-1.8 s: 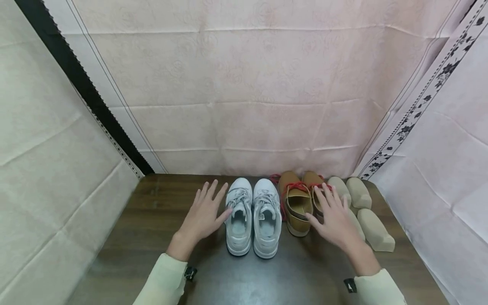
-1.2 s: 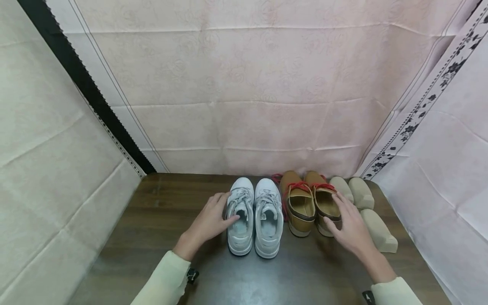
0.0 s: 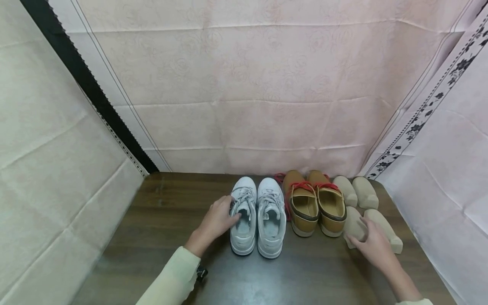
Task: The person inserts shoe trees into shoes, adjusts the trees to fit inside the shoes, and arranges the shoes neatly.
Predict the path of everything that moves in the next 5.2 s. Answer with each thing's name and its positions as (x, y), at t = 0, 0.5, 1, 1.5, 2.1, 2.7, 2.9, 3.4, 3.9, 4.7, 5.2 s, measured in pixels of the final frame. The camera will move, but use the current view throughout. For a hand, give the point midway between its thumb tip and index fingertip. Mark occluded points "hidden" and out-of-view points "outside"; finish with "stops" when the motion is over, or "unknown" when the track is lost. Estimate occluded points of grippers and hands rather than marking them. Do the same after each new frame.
beige foam shoe tree: (354, 225) (354, 225) (355, 225) (354, 225) (355, 224) (358, 222) (360, 220) (362, 210) (356, 200) (332, 195) (310, 199)
right hand: (353, 227) (357, 231) (360, 235) (361, 233) (361, 235) (366, 232) (369, 229) (375, 220) (369, 211) (344, 203) (323, 205)

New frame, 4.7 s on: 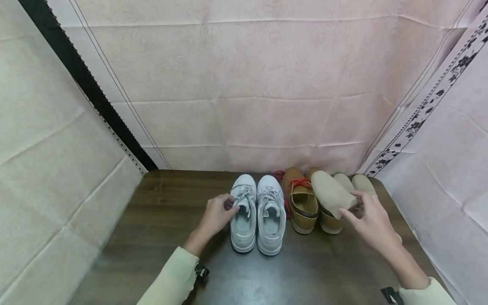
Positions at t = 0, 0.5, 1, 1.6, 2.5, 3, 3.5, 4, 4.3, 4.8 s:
beige foam shoe tree: (332, 193) (311, 197) (297, 203) (277, 214) (258, 226) (253, 226) (248, 223) (244, 219) stops
right hand: (344, 201) (323, 203) (310, 207) (291, 217) (272, 226) (264, 224) (257, 220) (252, 218) (249, 215) (246, 213)

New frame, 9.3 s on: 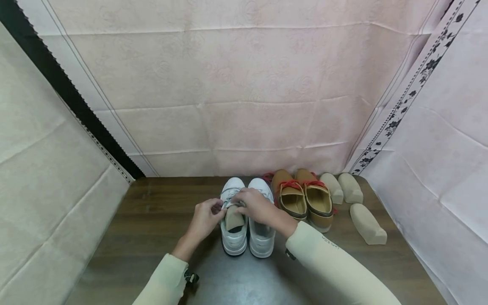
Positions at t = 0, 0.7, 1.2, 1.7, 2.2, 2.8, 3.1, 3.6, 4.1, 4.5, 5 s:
beige foam shoe tree: (234, 219) (234, 220) (234, 219) (233, 219) (233, 219) (231, 217) (230, 216) (229, 214) stops

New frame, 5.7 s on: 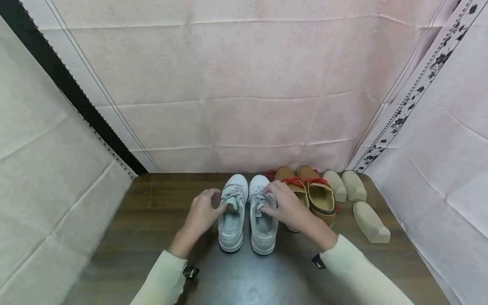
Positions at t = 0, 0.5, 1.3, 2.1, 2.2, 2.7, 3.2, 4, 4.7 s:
beige foam shoe tree: (371, 223) (371, 223) (371, 223) (371, 223) (371, 223) (371, 223) (368, 221) (369, 223) (366, 211)
left hand: (222, 199) (242, 197) (257, 204) stops
right hand: (261, 202) (281, 200) (315, 206) (350, 213) (355, 213) (371, 220) (375, 226) (380, 229) (377, 218)

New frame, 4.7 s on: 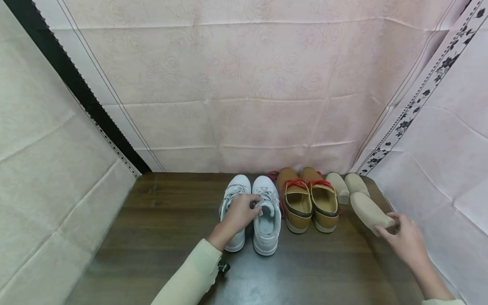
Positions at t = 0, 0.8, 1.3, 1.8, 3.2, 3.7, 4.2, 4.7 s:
beige foam shoe tree: (371, 213) (356, 204) (342, 204) (330, 206) (296, 218) (286, 222) (279, 225) (272, 222)
right hand: (381, 221) (368, 212) (356, 211) (343, 212) (309, 218) (301, 220) (291, 222) (282, 220)

